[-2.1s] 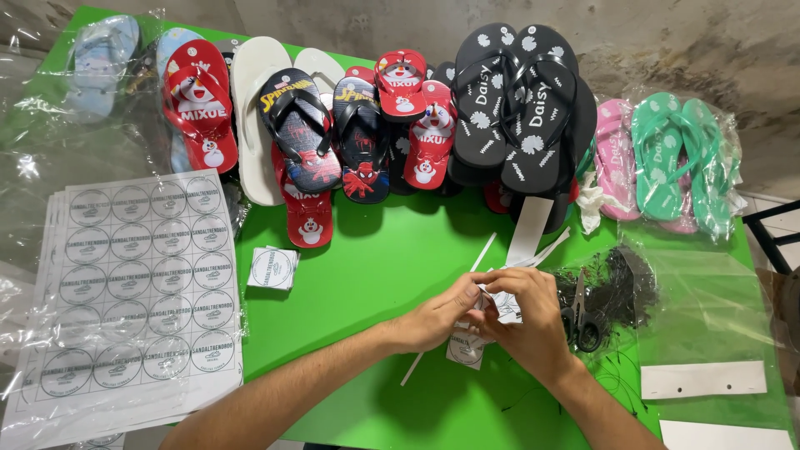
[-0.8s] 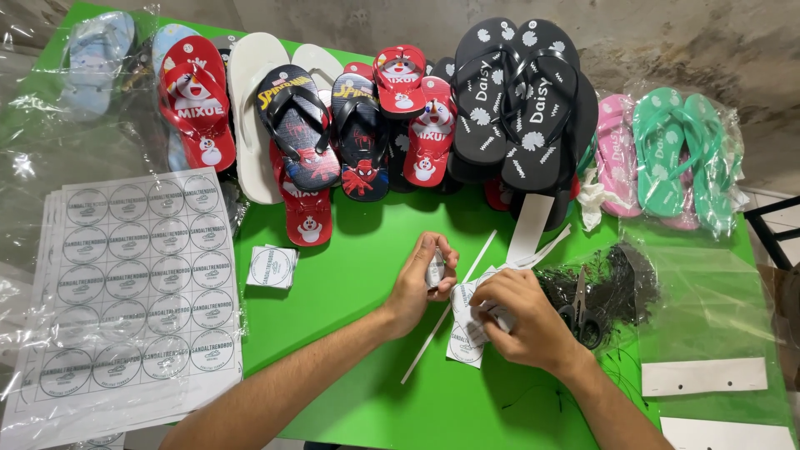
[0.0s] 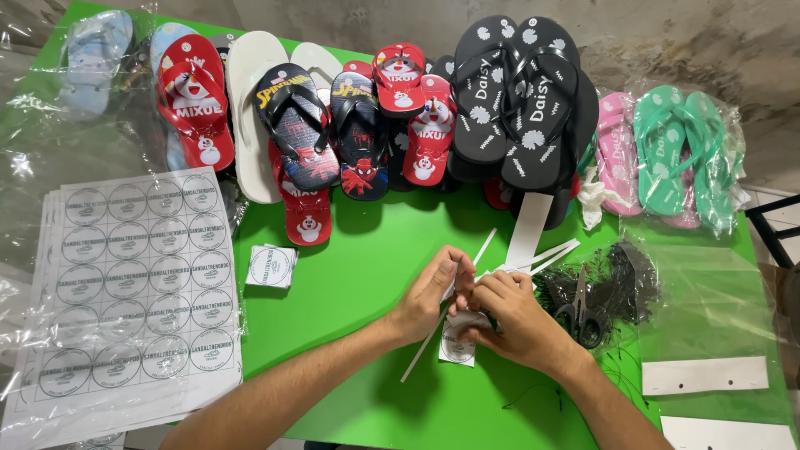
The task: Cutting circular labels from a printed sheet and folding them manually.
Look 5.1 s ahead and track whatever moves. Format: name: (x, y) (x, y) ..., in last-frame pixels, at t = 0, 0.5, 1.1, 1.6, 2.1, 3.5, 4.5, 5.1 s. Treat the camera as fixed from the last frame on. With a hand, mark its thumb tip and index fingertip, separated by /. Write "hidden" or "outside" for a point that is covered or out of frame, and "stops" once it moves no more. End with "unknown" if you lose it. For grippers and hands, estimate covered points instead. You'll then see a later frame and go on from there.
stack of cut paper labels: (449, 288) (456, 294) (462, 305) (466, 303) (461, 312) (441, 267) (465, 311) (465, 314)
cut paper label with round logo: (470, 323) (490, 294) (470, 312) (477, 299) hidden hidden hidden hidden
cut paper label with round logo: (458, 347) (458, 347) (458, 347) (458, 347) (458, 347) (461, 350) (476, 309) hidden
left hand: (453, 262)/(472, 274) (454, 266)/(472, 271) (459, 270)/(482, 274) (459, 269)/(486, 274) (472, 276)/(495, 305) (444, 241)/(464, 253) (478, 278)/(490, 301) (476, 283)/(504, 280)
right hand: (462, 335)/(474, 311) (481, 309)/(523, 279) (484, 315)/(473, 318) (487, 305)/(483, 300) (488, 326)/(473, 316) (450, 341)/(458, 336) (479, 307)/(488, 296) (470, 302)/(478, 293)

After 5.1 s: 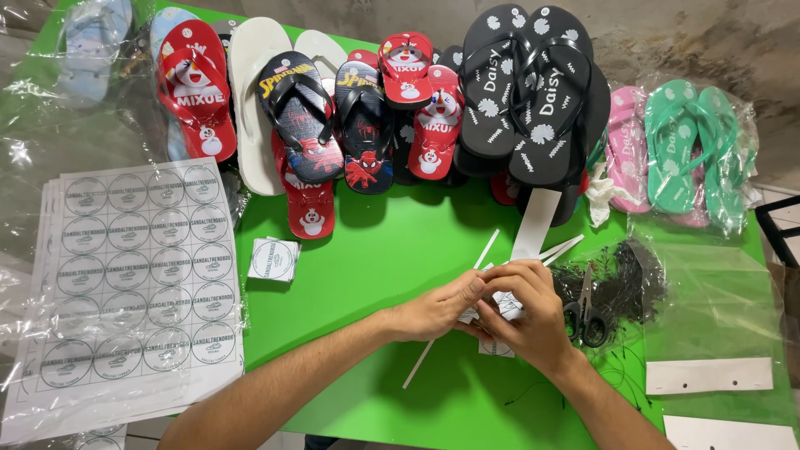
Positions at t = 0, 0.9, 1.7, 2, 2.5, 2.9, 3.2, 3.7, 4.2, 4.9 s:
stack of cut paper labels: (470, 311) (443, 266) (445, 269) (445, 268) (440, 262) (439, 263) (438, 263) (445, 268) (457, 276) (467, 297)
cut paper label with round logo: hidden (462, 307) (466, 321) (465, 323) (467, 323) (474, 321) (485, 310) (513, 282) (495, 290) hidden
long thin paper strip: (450, 309) (450, 309) (458, 324) stops
left hand: (482, 280)/(510, 277) (438, 230)/(456, 247) (445, 235)/(459, 257) (444, 239)/(460, 258) (435, 237)/(454, 252) (431, 236)/(453, 252) (431, 235)/(452, 252) (437, 236)/(468, 250) (460, 254)/(481, 267) (472, 265)/(496, 268)
right hand: (475, 300)/(483, 291) (479, 324)/(476, 325) (469, 319)/(468, 310) (456, 347)/(459, 306) (455, 340)/(455, 310) (457, 338)/(459, 306) (474, 314)/(474, 292) (519, 275)/(501, 266) (501, 294)/(501, 278) (464, 306)/(476, 282)

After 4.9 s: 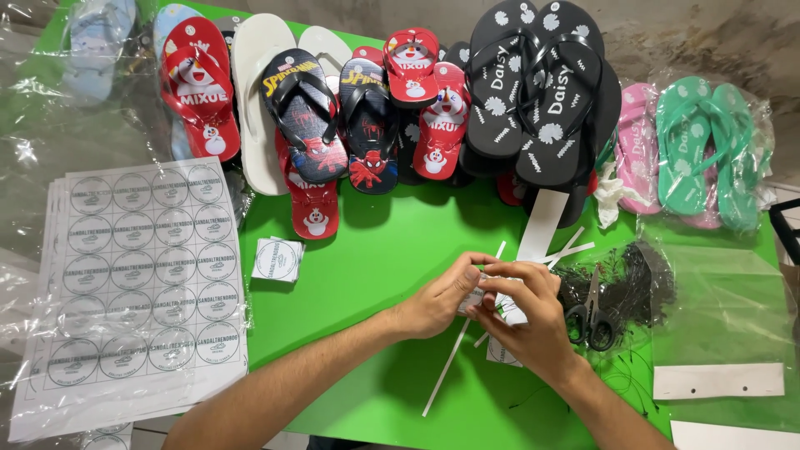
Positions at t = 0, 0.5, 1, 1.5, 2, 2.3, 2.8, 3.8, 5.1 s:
stack of cut paper labels: (471, 299) (474, 298) (478, 301) (450, 266) (451, 267) (452, 267) (454, 270) (479, 296) (481, 303)
cut paper label with round logo: hidden hidden hidden (502, 275) (501, 279) (503, 282) (512, 279) (486, 292) hidden
left hand: (477, 267)/(501, 270) (471, 264)/(498, 260) (483, 265)/(500, 253) (439, 237)/(465, 236) (441, 237)/(469, 241) (442, 237)/(471, 243) (447, 243)/(476, 246) (482, 272)/(503, 269) (482, 270)/(505, 262)
right hand: (468, 308)/(480, 284) (462, 316)/(475, 297) (473, 308)/(482, 294) (504, 318)/(503, 319) (493, 294)/(502, 262) (492, 288)/(498, 255) (529, 278)/(526, 277) (492, 290)/(502, 278) (481, 312)/(490, 305)

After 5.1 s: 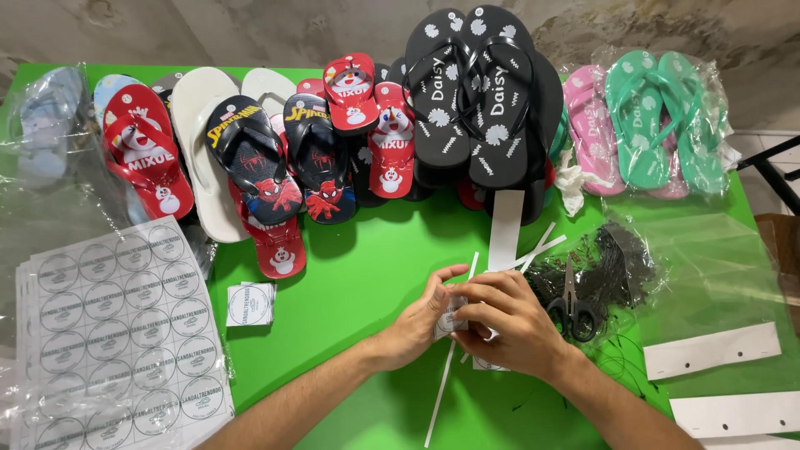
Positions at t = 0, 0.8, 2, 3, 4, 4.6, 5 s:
stack of cut paper labels: (450, 316) (437, 297) (424, 286) (458, 317) (453, 313) (433, 291) (429, 289)
cut paper label with round logo: (489, 357) (489, 357) (480, 340) (465, 312) hidden hidden hidden
wide white paper strip: (502, 250) (502, 250) (502, 250) (502, 250) (502, 250) (502, 250) (492, 271)
left hand: (442, 285)/(472, 270) (417, 266)/(461, 292) (398, 256)/(448, 281) (453, 291)/(485, 313) (444, 329)/(468, 289) (413, 279)/(454, 277) (411, 266)/(454, 277)
right hand: (452, 326)/(458, 318) (494, 308)/(486, 303) (482, 351)/(486, 333) (475, 314)/(475, 282) (468, 314)/(472, 309) (494, 270)/(494, 286) (480, 296)/(485, 277)

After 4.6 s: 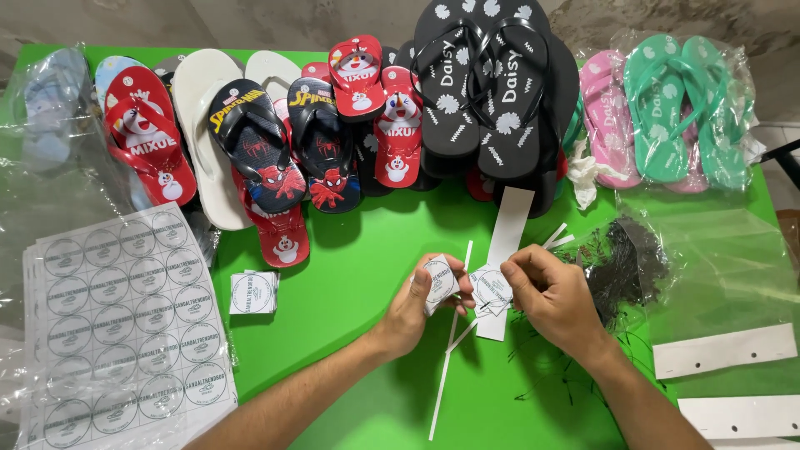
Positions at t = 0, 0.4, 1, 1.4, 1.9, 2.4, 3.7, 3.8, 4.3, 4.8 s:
cut paper label with round logo: (491, 286) (485, 284) (482, 287) (478, 268) (452, 280) (448, 288) hidden hidden hidden hidden
cut paper label with round logo: hidden hidden hidden (482, 306) (482, 306) (482, 306) (481, 291) (479, 293) (482, 278) (451, 293)
left hand: (419, 270)/(460, 269) (416, 256)/(460, 269) (414, 254)/(457, 267) (416, 255)/(457, 261) (424, 266)/(467, 267) (433, 274)/(475, 281) (412, 253)/(460, 273) (411, 253)/(459, 272) (404, 256)/(449, 272) (426, 267)/(468, 283)
right hand: (502, 263)/(501, 279) (486, 289)/(492, 269) (489, 273)/(491, 269) (500, 275)/(505, 267) (474, 292)/(467, 283) (457, 315)/(457, 290) (477, 289)/(477, 276) (480, 284)/(480, 279) (503, 271)/(505, 266) (473, 305)/(475, 293)

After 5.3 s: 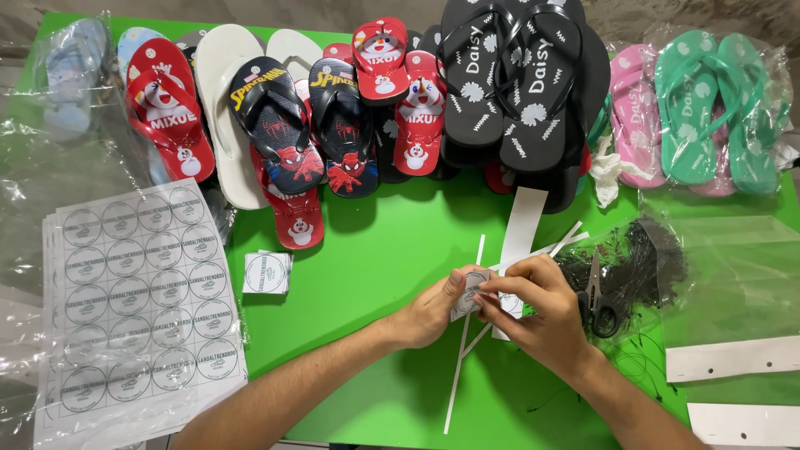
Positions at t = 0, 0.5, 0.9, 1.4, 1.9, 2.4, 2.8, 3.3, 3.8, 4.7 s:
stack of cut paper labels: (469, 294) (468, 292) (456, 277) (450, 271) (452, 275) (452, 274) (452, 274) (452, 274) (452, 273) (459, 280)
cut paper label with round logo: (510, 304) (510, 304) (510, 304) (496, 296) (500, 289) (498, 283) (497, 286) (498, 286) (498, 287) (504, 291)
left hand: (460, 274)/(499, 279) (457, 272)/(495, 299) (447, 246)/(487, 273) (432, 238)/(478, 259) (438, 242)/(484, 267) (439, 241)/(483, 267) (437, 241)/(483, 266) (436, 240)/(482, 265) (436, 239)/(482, 265) (450, 255)/(491, 275)
right hand: (478, 301)/(484, 285) (462, 311)/(473, 291) (511, 267)/(500, 263) (478, 310)/(489, 279) (482, 297)/(485, 276) (486, 288)/(482, 264) (480, 298)/(478, 272) (482, 288)/(477, 273) (484, 285)/(480, 269) (510, 281)/(518, 268)

